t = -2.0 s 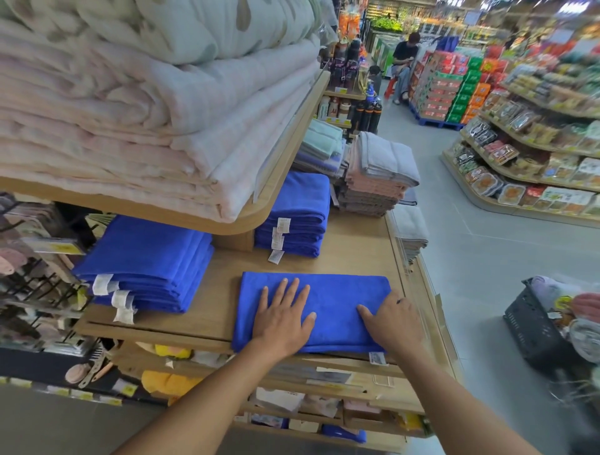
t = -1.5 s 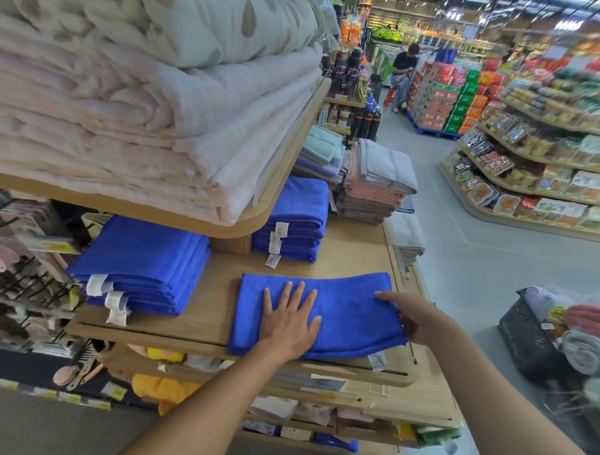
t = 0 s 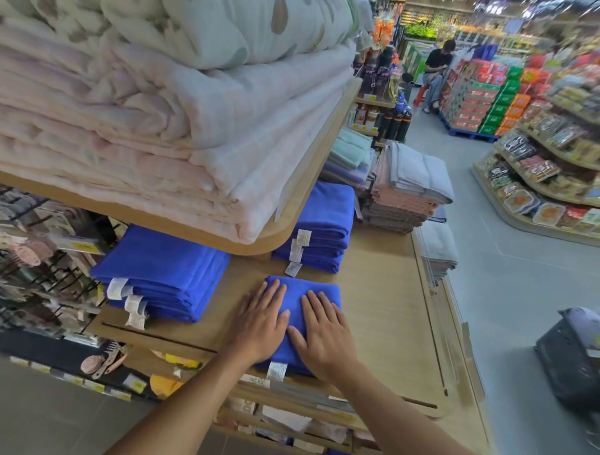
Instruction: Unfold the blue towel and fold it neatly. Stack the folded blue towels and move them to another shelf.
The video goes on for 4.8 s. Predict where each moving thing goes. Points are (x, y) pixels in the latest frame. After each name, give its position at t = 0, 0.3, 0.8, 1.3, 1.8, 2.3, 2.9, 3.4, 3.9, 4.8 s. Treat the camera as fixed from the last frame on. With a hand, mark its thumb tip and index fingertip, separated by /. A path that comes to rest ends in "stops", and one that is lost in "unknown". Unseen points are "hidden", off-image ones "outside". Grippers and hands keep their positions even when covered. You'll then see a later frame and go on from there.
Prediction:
blue towel: (300, 324) (305, 324) (325, 300) (333, 187) (326, 202) (324, 208) (356, 230) outside outside outside
stack of folded blue towels: (319, 225) (319, 225) (319, 225) (319, 225) (319, 225) (338, 227) (373, 247) outside outside outside
left hand: (285, 309)/(280, 282) (284, 308)/(280, 281) (305, 289)/(304, 291) (306, 181)/(296, 176) (354, 192)/(324, 178) (346, 198)/(334, 188) (378, 233)/(356, 203) outside/(598, 250) outside outside
right hand: (291, 326)/(307, 301) (319, 307)/(339, 308) (344, 293)/(345, 286) (356, 187)/(354, 184) (355, 219)/(348, 237) (360, 215)/(341, 225) (383, 243)/(372, 242) outside/(593, 318) outside outside

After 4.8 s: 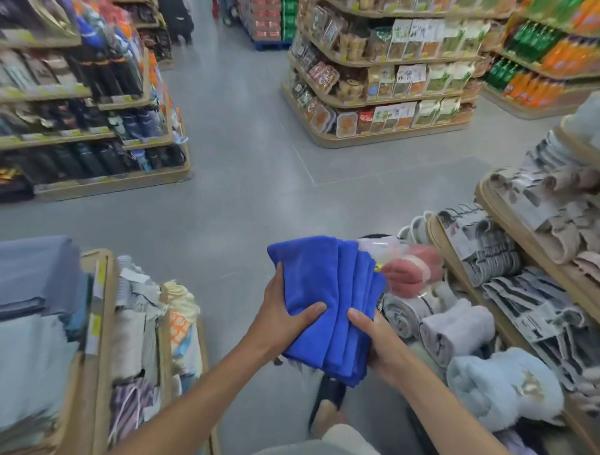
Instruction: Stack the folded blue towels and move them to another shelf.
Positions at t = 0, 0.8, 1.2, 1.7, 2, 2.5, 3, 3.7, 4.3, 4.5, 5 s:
blue towel: (307, 293) (208, 128) (132, 86) (20, 72) outside outside outside outside outside outside hidden
stack of folded blue towels: (325, 308) (223, 136) (150, 96) (41, 82) outside outside outside outside outside outside hidden
left hand: (328, 297)/(305, 255) (218, 115)/(184, 108) (139, 72)/(105, 74) (23, 46)/outside outside outside outside outside outside (67, 176)/(58, 174) (172, 163)/(171, 164)
right hand: (338, 314)/(333, 297) (228, 123)/(223, 133) (151, 77)/(148, 91) (38, 54)/(39, 77) outside outside outside outside outside outside (135, 201)/(141, 201)

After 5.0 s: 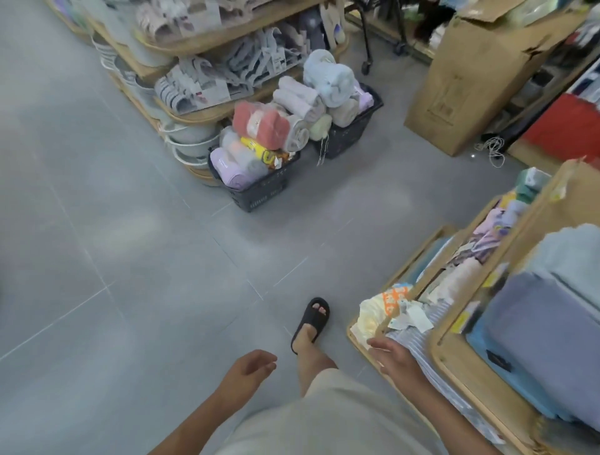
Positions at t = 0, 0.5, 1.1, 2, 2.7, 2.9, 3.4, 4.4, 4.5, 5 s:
left hand: (272, 367)/(276, 366) (289, 180)/(295, 177) (438, 78)/(438, 80) outside outside outside outside outside outside outside
right hand: (371, 355)/(366, 347) (365, 170)/(361, 167) (476, 113)/(477, 110) outside outside outside outside outside outside outside

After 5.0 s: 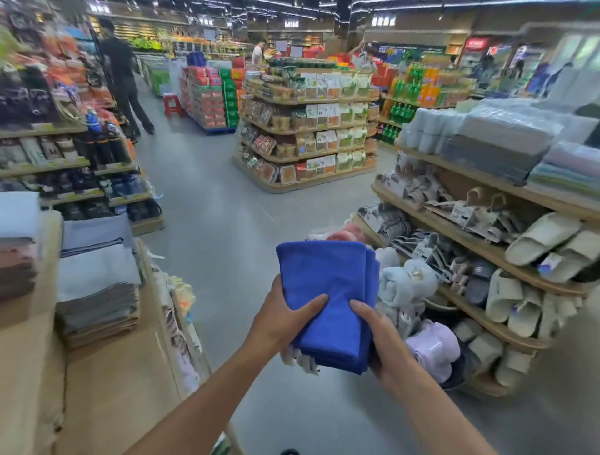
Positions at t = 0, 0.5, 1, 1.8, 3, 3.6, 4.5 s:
stack of folded blue towels: (328, 302) (309, 206) (244, 171) (122, 147) (5, 186) outside outside
left hand: (327, 297)/(299, 269) (309, 191)/(290, 189) (245, 155)/(226, 163) (120, 131)/(102, 140) (22, 169)/(16, 167) (17, 190)/(28, 200) outside
right hand: (344, 307)/(341, 301) (319, 199)/(317, 206) (253, 158)/(251, 169) (126, 130)/(123, 142) outside outside outside

